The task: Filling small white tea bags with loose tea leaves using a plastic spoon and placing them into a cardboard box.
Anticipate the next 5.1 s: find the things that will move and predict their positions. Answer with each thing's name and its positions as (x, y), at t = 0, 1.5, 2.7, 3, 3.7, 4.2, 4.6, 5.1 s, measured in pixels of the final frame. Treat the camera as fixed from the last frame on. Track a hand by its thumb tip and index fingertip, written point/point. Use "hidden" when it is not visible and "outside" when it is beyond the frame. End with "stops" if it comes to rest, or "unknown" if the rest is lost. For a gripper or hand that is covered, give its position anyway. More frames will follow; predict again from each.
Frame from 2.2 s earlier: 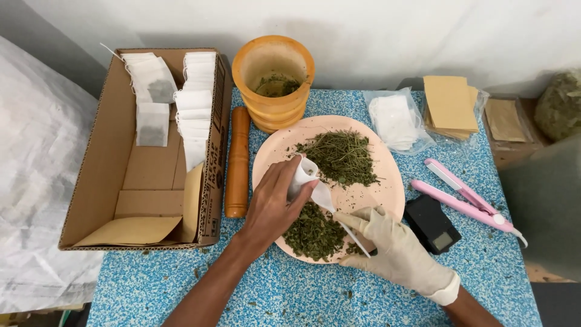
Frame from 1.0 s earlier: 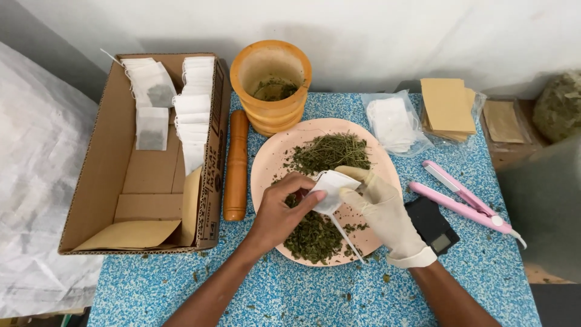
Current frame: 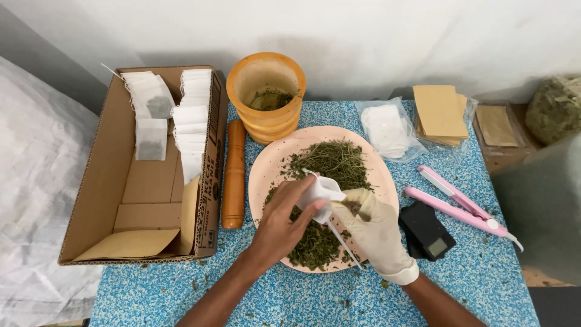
small white tea bag: (320, 192) (291, 180) (305, 187) (305, 189) (315, 203) (316, 198) (317, 199) (313, 194)
white plastic spoon: (337, 234) (351, 205) (347, 207) (353, 202) (382, 173) (362, 179) (340, 182) (368, 188)
left hand: (319, 207)/(315, 178) (298, 188)/(291, 163) (310, 198)/(307, 173) (312, 200)/(308, 174) (318, 218)/(321, 186) (323, 215)/(318, 180) (325, 214)/(317, 182) (316, 208)/(312, 176)
right hand: (335, 208)/(336, 202) (362, 210)/(339, 198) (340, 197)/(341, 202) (350, 193)/(349, 197) (390, 166)/(381, 166) (360, 179)/(358, 174) (334, 190)/(336, 181) (370, 188)/(368, 185)

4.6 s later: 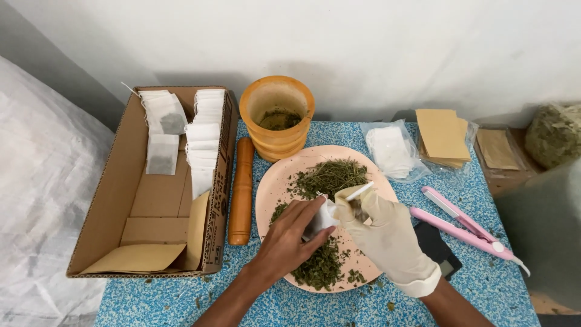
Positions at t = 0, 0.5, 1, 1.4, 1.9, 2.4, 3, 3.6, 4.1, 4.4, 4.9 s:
small white tea bag: (323, 216) (320, 211) (312, 202) (314, 206) (314, 210) (314, 213) (307, 203) (305, 203) (319, 226) (329, 215) (327, 205)
white plastic spoon: (347, 200) (375, 207) (359, 211) (354, 217) (377, 206) (374, 215) (345, 241) (341, 255) stops
left hand: (331, 232)/(324, 199) (322, 225)/(319, 194) (313, 216)/(310, 188) (316, 220)/(313, 190) (319, 222)/(315, 192) (323, 228)/(319, 196) (313, 215)/(307, 189) (313, 214)/(305, 186) (311, 205)/(315, 189) (317, 215)/(320, 198) (313, 206)/(315, 203)
right hand: (341, 208)/(342, 198) (377, 207)/(375, 204) (362, 210)/(359, 203) (356, 211)/(353, 213) (385, 197)/(380, 197) (380, 216)/(375, 209) (347, 256)/(343, 236) (345, 314)/(337, 247) (325, 223)/(336, 200) (335, 211)/(333, 190) (336, 210)/(335, 178)

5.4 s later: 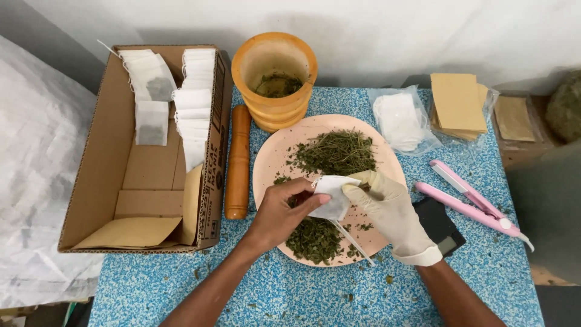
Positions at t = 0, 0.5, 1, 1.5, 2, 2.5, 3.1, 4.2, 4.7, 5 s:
small white tea bag: (331, 196) (331, 190) (332, 186) (332, 187) (332, 190) (331, 192) (330, 189) (332, 180) (332, 186) (323, 178)
left hand: (325, 197)/(327, 194) (320, 194)/(317, 200) (319, 192)/(316, 199) (319, 192)/(317, 195) (318, 190)/(314, 197) (319, 191)/(312, 198) (316, 190)/(309, 199) (331, 204)/(327, 205) (325, 199)/(329, 191) (318, 195)/(321, 178)
right hand: (344, 182)/(341, 181) (326, 194)/(327, 184) (322, 202)/(322, 185) (328, 196)/(330, 183) (327, 198)/(332, 185) (328, 204)/(332, 192) (323, 201)/(329, 192) (331, 196)/(335, 194) (341, 200)/(340, 190) (442, 210)/(438, 202)

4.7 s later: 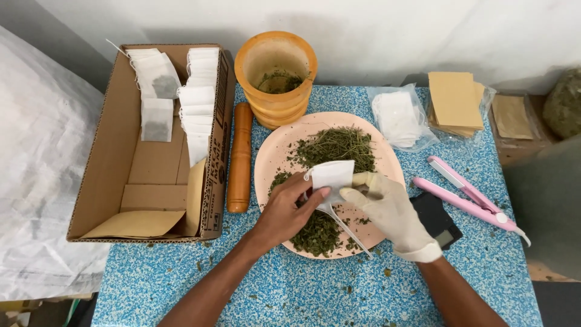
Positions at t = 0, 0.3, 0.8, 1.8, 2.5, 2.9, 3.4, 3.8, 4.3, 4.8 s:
small white tea bag: (332, 180) (323, 172) (320, 170) (335, 177) (332, 183) (340, 190) (347, 216) (350, 215) (354, 213) (361, 208)
left hand: (326, 192)/(329, 185) (319, 188)/(321, 173) (318, 185)/(319, 181) (324, 187)/(322, 194) (315, 180)/(316, 185) (316, 184)/(297, 166) (326, 194)/(334, 196) (326, 195)/(332, 196) (324, 196)/(324, 198) (311, 186)/(313, 187)
right hand: (341, 193)/(341, 184) (440, 204)/(436, 197) (456, 228)/(447, 211) (336, 187)/(336, 181) (333, 192)/(332, 181) (338, 193)/(335, 182) (335, 198)/(330, 186) (341, 194)/(336, 189) (343, 194)/(338, 189) (356, 187)/(352, 182)

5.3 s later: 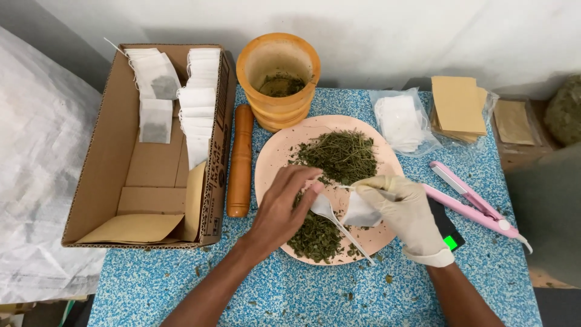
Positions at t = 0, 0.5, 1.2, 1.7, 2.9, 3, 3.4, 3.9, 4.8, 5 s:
small white tea bag: (365, 209) (351, 213) (349, 204) (355, 197) (400, 200) (422, 206) (438, 216) (438, 216) (443, 211) (434, 197)
left hand: (317, 187)/(322, 174) (323, 194)/(333, 191) (330, 203)/(342, 204) (317, 194)/(331, 172) (335, 209)/(339, 183) (333, 208)/(336, 185) (326, 199)/(333, 180) (326, 198)/(332, 181) (330, 200)/(337, 184) (339, 201)/(346, 183)
right hand: (362, 188)/(357, 182) (350, 200)/(347, 188) (346, 189)/(339, 183) (358, 182)/(355, 176) (403, 185)/(405, 171) (432, 197)/(425, 180) (466, 200)/(482, 176) (460, 210)/(474, 203) (471, 205)/(482, 190) (457, 201)/(458, 181)

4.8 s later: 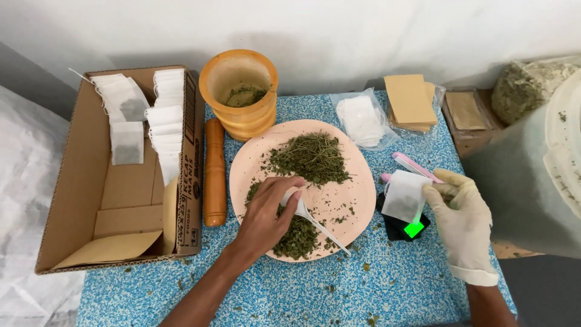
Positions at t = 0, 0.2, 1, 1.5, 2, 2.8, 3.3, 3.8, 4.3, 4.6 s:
small white tea bag: (405, 195) (392, 183) (276, 176) (191, 146) (154, 142) (171, 160) (172, 156) (175, 163) stops
left hand: (297, 196)/(303, 181) (305, 196)/(310, 179) (258, 170)/(260, 168) (177, 139)/(181, 129) (139, 137)/(142, 135) (160, 173)/(169, 170) (166, 165)/(171, 167) (161, 162)/(166, 165) (170, 167)/(174, 163) (141, 144)/(151, 144)
right hand: (427, 186)/(436, 172) (412, 184)/(411, 165) (295, 175)/(291, 156) (203, 137)/(207, 129) (163, 130)/(166, 125) (171, 142)/(172, 143) (169, 137)/(172, 137) (180, 143)/(182, 139) (183, 124)/(185, 133) (184, 133)/(188, 134)

